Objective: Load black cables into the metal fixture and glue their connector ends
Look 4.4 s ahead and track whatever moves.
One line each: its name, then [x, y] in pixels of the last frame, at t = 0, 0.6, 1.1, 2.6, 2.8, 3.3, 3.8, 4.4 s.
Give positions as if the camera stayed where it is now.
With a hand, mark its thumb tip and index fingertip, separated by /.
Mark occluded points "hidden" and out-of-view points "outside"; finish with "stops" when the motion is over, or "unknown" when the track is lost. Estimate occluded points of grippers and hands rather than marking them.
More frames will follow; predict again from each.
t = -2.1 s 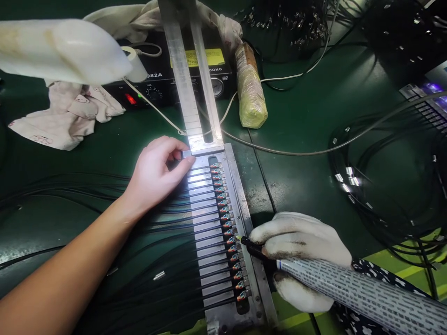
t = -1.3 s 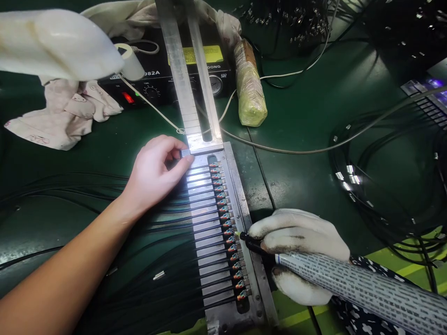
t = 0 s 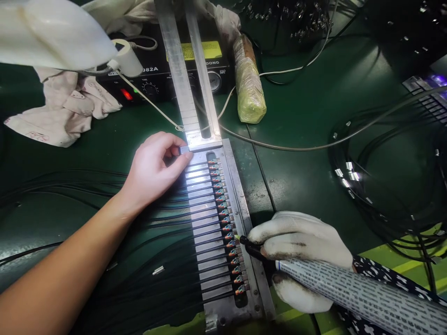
glue dispenser syringe with printed wrap: [342, 287] [343, 290] [341, 287] [348, 296] [350, 300] [349, 300] [348, 295] [356, 302]
right hand: [273, 265]/[268, 262] [279, 271]/[270, 270] [279, 270]/[269, 264] [280, 283]/[270, 272] [283, 288]/[272, 278] [279, 281]/[272, 278] [279, 275]/[271, 273] [289, 288]/[276, 274]

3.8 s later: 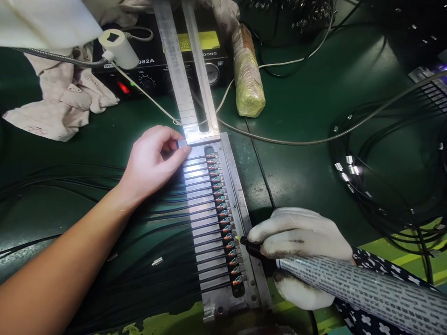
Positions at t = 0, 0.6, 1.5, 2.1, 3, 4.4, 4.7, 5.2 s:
glue dispenser syringe with printed wrap: [342, 284] [349, 291] [357, 314] [359, 319] [355, 312] [363, 334] outside outside
right hand: [274, 266]/[267, 263] [283, 277]/[271, 265] [276, 287]/[267, 274] [281, 299]/[271, 282] [279, 287]/[270, 275] [282, 312]/[272, 291] [288, 316]/[275, 295] [288, 316]/[276, 296]

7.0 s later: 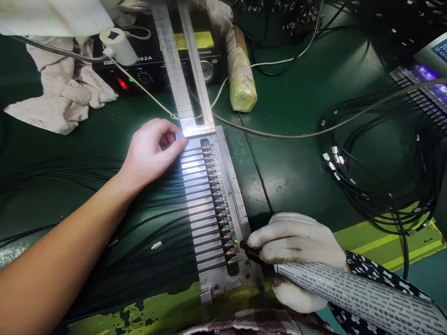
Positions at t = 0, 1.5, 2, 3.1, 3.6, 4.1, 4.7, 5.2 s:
glue dispenser syringe with printed wrap: [339, 289] [347, 312] [347, 310] [347, 310] [347, 309] [346, 308] outside outside
right hand: [274, 278]/[266, 266] [275, 294]/[268, 281] [274, 291]/[267, 279] [274, 293]/[266, 278] [276, 293]/[266, 277] [277, 292]/[266, 274] [274, 309]/[265, 289] [277, 312]/[268, 293]

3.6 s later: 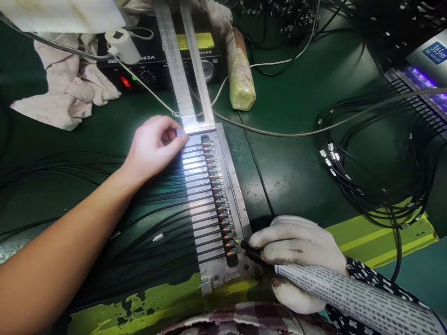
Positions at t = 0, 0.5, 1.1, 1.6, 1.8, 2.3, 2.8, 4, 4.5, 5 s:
glue dispenser syringe with printed wrap: [339, 291] [338, 289] [344, 319] [345, 318] [346, 320] [345, 319] [343, 314] [346, 320] outside [351, 334]
right hand: [273, 279]/[264, 266] [274, 277]/[264, 263] [272, 294]/[263, 277] [274, 296]/[266, 281] [274, 298]/[266, 282] [278, 296]/[268, 282] [275, 292]/[266, 277] [274, 298]/[266, 279] [293, 317]/[275, 291] [276, 306]/[265, 285]

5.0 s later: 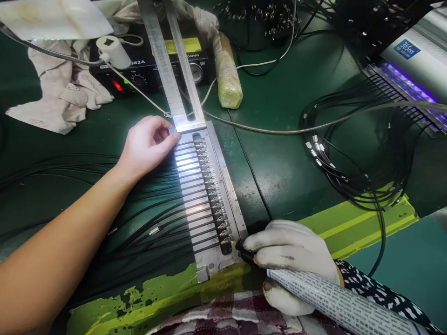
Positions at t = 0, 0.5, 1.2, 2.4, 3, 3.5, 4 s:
right hand: [264, 283]/[256, 267] [273, 291]/[259, 272] [274, 290]/[260, 271] [266, 284]/[258, 269] [269, 287]/[259, 271] [268, 285]/[258, 270] [267, 278]/[259, 267]

